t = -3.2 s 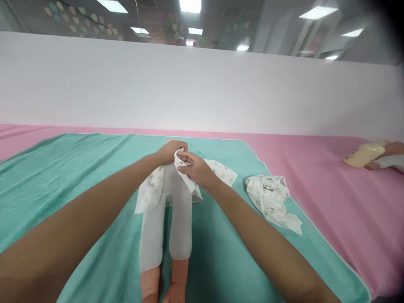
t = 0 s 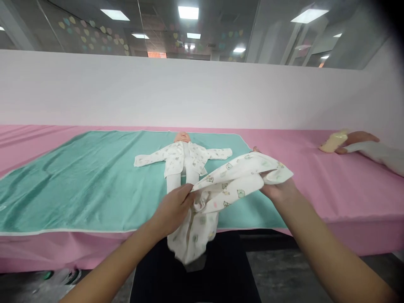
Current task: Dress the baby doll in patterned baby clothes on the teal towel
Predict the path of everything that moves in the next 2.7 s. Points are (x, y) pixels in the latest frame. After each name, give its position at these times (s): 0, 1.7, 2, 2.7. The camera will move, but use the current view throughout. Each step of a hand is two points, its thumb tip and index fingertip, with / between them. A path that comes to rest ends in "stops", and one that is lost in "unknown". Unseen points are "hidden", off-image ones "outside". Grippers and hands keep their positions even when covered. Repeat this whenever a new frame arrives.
white patterned baby pants: (218, 194) hidden outside (183, 204)

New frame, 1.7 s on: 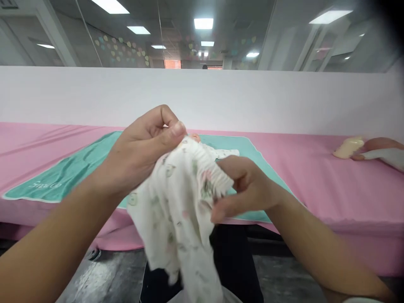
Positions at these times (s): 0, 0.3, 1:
white patterned baby pants: (180, 206) (197, 230) (195, 178)
left hand: (182, 124)/(171, 138) (178, 197)/(177, 180) (196, 131)/(195, 142)
right hand: (224, 224)/(229, 205) (221, 169)/(232, 177) (202, 159)/(204, 169)

